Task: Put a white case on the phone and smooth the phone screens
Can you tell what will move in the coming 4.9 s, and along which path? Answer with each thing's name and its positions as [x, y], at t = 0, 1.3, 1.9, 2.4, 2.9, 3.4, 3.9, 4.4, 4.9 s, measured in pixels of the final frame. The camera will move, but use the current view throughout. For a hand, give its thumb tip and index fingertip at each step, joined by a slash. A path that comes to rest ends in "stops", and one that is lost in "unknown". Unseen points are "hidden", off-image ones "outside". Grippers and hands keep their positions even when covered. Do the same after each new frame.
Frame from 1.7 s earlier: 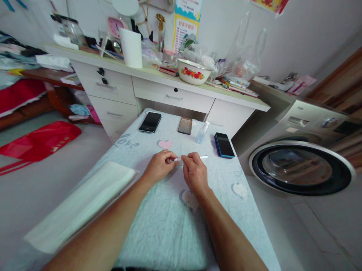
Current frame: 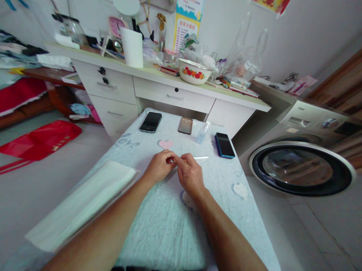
right hand: [179, 164]/[173, 159] [181, 163]/[175, 160] [186, 162]/[181, 159] [185, 162]/[179, 160] [184, 163]/[177, 159] [189, 162]/[183, 160] [182, 164]/[175, 159] [185, 163]/[178, 159] [188, 162]/[182, 159]

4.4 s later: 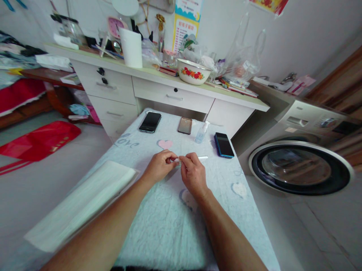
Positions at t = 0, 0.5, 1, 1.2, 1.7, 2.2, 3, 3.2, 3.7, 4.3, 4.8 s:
right hand: [184, 163]/[177, 159] [187, 162]/[181, 159] [192, 160]/[186, 157] [193, 160]/[187, 157] [193, 160]/[188, 157] [193, 160]/[188, 157] [186, 161]/[180, 160] [187, 162]/[181, 159] [196, 159]/[191, 156] [194, 159]/[188, 157] [185, 161]/[179, 160]

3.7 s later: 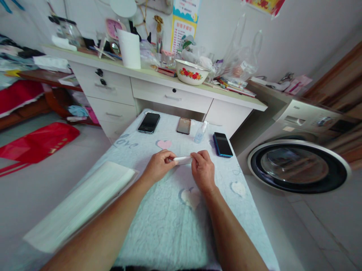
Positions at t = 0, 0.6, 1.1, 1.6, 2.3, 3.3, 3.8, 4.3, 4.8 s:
right hand: [195, 159]/[189, 155] [193, 159]/[187, 157] [184, 161]/[178, 160] [179, 162]/[172, 159] [182, 162]/[176, 159] [201, 158]/[195, 154] [207, 156]/[202, 152] [205, 156]/[199, 153] [204, 156]/[198, 153]

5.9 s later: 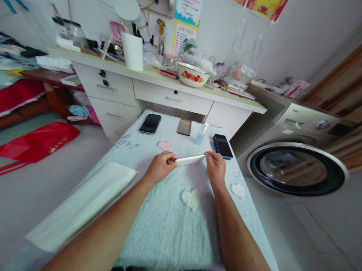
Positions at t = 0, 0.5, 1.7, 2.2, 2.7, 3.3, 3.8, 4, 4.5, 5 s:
left hand: [178, 164]/[178, 163] [178, 164]/[178, 163] [180, 163]/[181, 163] [179, 164]/[179, 161] [185, 163]/[183, 157] [185, 161]/[183, 161] stops
right hand: [208, 155]/[205, 154] [207, 158]/[204, 156] [213, 153]/[209, 149] [202, 157]/[196, 150] [196, 161]/[189, 153] [201, 158]/[195, 151] [197, 161]/[190, 152] [193, 163]/[186, 153] [195, 161]/[188, 152] [202, 158]/[197, 150]

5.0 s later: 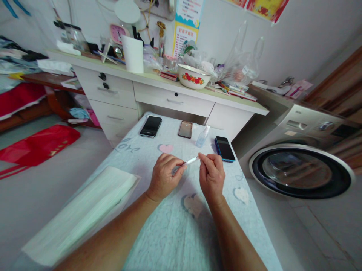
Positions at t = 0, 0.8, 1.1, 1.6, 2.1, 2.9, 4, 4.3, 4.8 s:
left hand: [184, 166]/[184, 167] [185, 166]/[184, 167] [185, 166]/[184, 167] [184, 165]/[184, 165] [185, 166]/[184, 166] [183, 166]/[183, 166] [181, 164]/[185, 154] [181, 165]/[185, 155] [178, 162]/[181, 154]
right hand: [205, 163]/[199, 154] [197, 167]/[190, 158] [206, 161]/[201, 154] [200, 165]/[193, 156] [195, 168]/[189, 158] [204, 159]/[200, 153] [196, 161]/[192, 157] stops

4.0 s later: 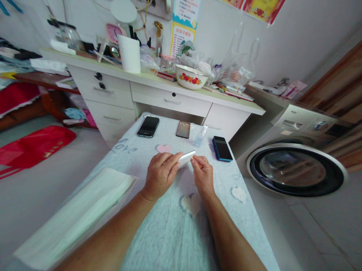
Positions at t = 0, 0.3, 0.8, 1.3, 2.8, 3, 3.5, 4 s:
white phone: [182, 160] [181, 160] [180, 160] [177, 162] [172, 166] [172, 166] [172, 166] [178, 169]
left hand: [178, 164]/[182, 154] [179, 165]/[182, 155] [174, 162]/[178, 154] [169, 157]/[171, 149] [161, 155]/[161, 152] [159, 156]/[161, 154] [155, 159]/[160, 156] [158, 166]/[161, 167]
right hand: [193, 160]/[190, 157] [190, 162]/[187, 159] [191, 162]/[187, 158] [188, 165]/[183, 162] [184, 173]/[184, 176] [178, 178]/[184, 177] [174, 186]/[184, 174] [188, 182]/[191, 176]

